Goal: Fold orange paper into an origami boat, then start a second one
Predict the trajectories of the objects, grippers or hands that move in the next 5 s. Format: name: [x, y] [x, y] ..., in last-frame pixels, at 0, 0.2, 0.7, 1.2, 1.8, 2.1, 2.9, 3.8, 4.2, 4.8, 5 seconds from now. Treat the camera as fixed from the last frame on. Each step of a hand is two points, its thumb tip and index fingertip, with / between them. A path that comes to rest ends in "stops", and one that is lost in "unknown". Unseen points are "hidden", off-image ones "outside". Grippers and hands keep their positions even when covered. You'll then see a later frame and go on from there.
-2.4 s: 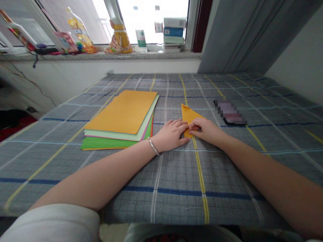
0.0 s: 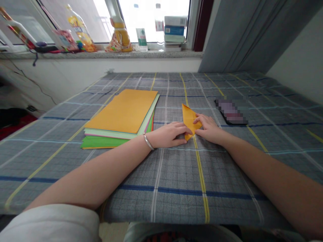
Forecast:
folded orange paper: [190, 121] [190, 121] [191, 121] [191, 122] [191, 117] [199, 107] [199, 111] [195, 117] [193, 123] [190, 129] [189, 129]
left hand: [187, 142]/[191, 138] [188, 143]/[192, 141] [187, 141]/[188, 144] [186, 132]/[187, 133] [190, 124]/[188, 113] [194, 118]/[200, 106] [196, 125]/[197, 108] [184, 122]/[190, 105] [179, 122]/[189, 111] [175, 122]/[185, 119] [178, 120]/[185, 119]
right hand: [196, 131]/[194, 125] [191, 134]/[191, 120] [193, 133]/[192, 118] [196, 126]/[196, 113] [189, 120]/[196, 108] [193, 112]/[198, 98] [196, 115]/[196, 101] [200, 124]/[195, 104] [203, 128]/[191, 111] [202, 133]/[187, 121] [200, 133]/[186, 124]

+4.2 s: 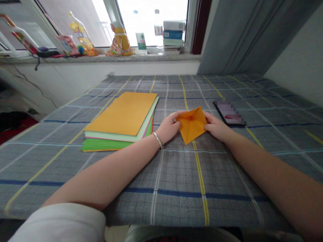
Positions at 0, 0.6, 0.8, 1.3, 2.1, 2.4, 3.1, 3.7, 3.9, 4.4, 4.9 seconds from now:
folded orange paper: [192, 124] [189, 130] [189, 130] [190, 132] [190, 128] [188, 123] [187, 127] stops
left hand: [178, 124]/[188, 113] [174, 124]/[184, 120] [177, 121]/[185, 120] [187, 130]/[189, 121] [177, 121]/[179, 114] [174, 118]/[179, 114] [174, 124]/[178, 120] [175, 126]/[179, 120] [175, 127]/[179, 120] [177, 128]/[180, 123] [174, 127]/[174, 125]
right hand: [202, 129]/[190, 113] [202, 134]/[186, 123] [199, 135]/[185, 125] [191, 133]/[186, 120] [198, 122]/[192, 116] [200, 120]/[198, 114] [201, 127]/[198, 129] [198, 129]/[194, 131] [198, 131]/[193, 134] [198, 132]/[186, 128] [197, 138]/[186, 136]

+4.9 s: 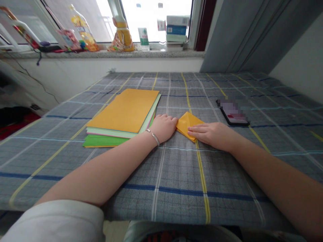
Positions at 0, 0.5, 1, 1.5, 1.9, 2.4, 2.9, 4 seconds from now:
left hand: [176, 125]/[176, 123] [174, 122]/[178, 116] [175, 122]/[179, 116] [181, 124]/[179, 117] [187, 125]/[188, 116] [190, 121]/[189, 113] [188, 123]/[187, 113] [175, 130]/[169, 133]
right hand: [199, 137]/[188, 135] [195, 134]/[190, 132] [197, 135]/[190, 136] [190, 137]/[189, 133] [190, 137]/[190, 135] [192, 131]/[188, 125] [191, 130]/[190, 118] [205, 132]/[203, 126]

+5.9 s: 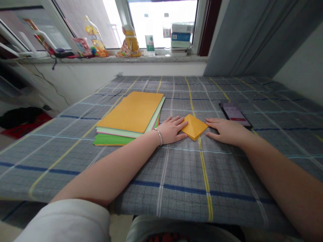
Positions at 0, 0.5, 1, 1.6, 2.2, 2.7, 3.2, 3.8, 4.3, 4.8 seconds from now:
folded orange paper: [193, 126] [193, 126] [193, 127] [194, 132] stops
left hand: [188, 136]/[189, 123] [189, 132]/[190, 131] [186, 128]/[185, 128] [187, 130]/[187, 129] [186, 134]/[185, 134] [180, 128]/[178, 131] stops
right hand: [205, 134]/[204, 123] [200, 135]/[194, 129] [202, 130]/[200, 131] [197, 131]/[191, 130] [200, 135]/[198, 136] [206, 131]/[206, 133] [206, 133]/[208, 136] [207, 131]/[209, 135] [210, 136]/[211, 137] [214, 134]/[215, 137]

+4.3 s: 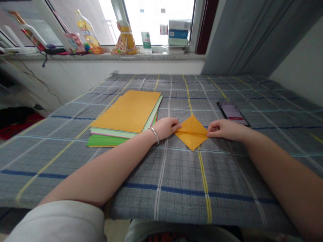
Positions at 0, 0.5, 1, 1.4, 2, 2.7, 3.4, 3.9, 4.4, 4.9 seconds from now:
left hand: [180, 126]/[176, 131] [180, 126]/[176, 130] [180, 126]/[174, 132] [175, 126]/[172, 129] [189, 129]/[192, 121] [191, 127]/[191, 119] [191, 127]/[192, 119] [195, 131]/[192, 119] stops
right hand: [207, 136]/[209, 136] [212, 134]/[213, 136] [194, 125]/[198, 131] [195, 125]/[200, 129] [196, 124]/[200, 128] [197, 124]/[199, 127] [198, 131]/[191, 134] [202, 132]/[197, 135] [212, 133]/[207, 136] [212, 124]/[208, 127]

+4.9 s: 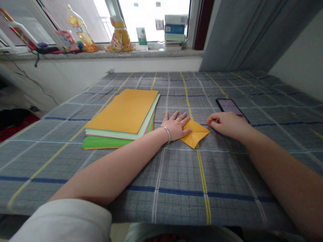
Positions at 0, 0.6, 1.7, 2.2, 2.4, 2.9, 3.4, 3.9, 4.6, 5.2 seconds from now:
folded orange paper: [194, 133] [191, 133] [191, 126] stops
left hand: [193, 129]/[190, 117] [186, 129]/[187, 117] [173, 123]/[172, 122] [176, 123]/[173, 124] [176, 122]/[173, 124] [174, 124]/[171, 125] [171, 125]/[172, 125] [174, 125]/[172, 126] [174, 123]/[173, 123] [168, 123]/[171, 123]
right hand: [211, 122]/[207, 125] [194, 131]/[199, 128] [197, 125]/[200, 124] [197, 126]/[200, 127] [197, 126]/[200, 127] [197, 126]/[200, 124] [197, 127]/[198, 125] [197, 126]/[201, 128] [198, 123]/[204, 127] [199, 123]/[205, 127]

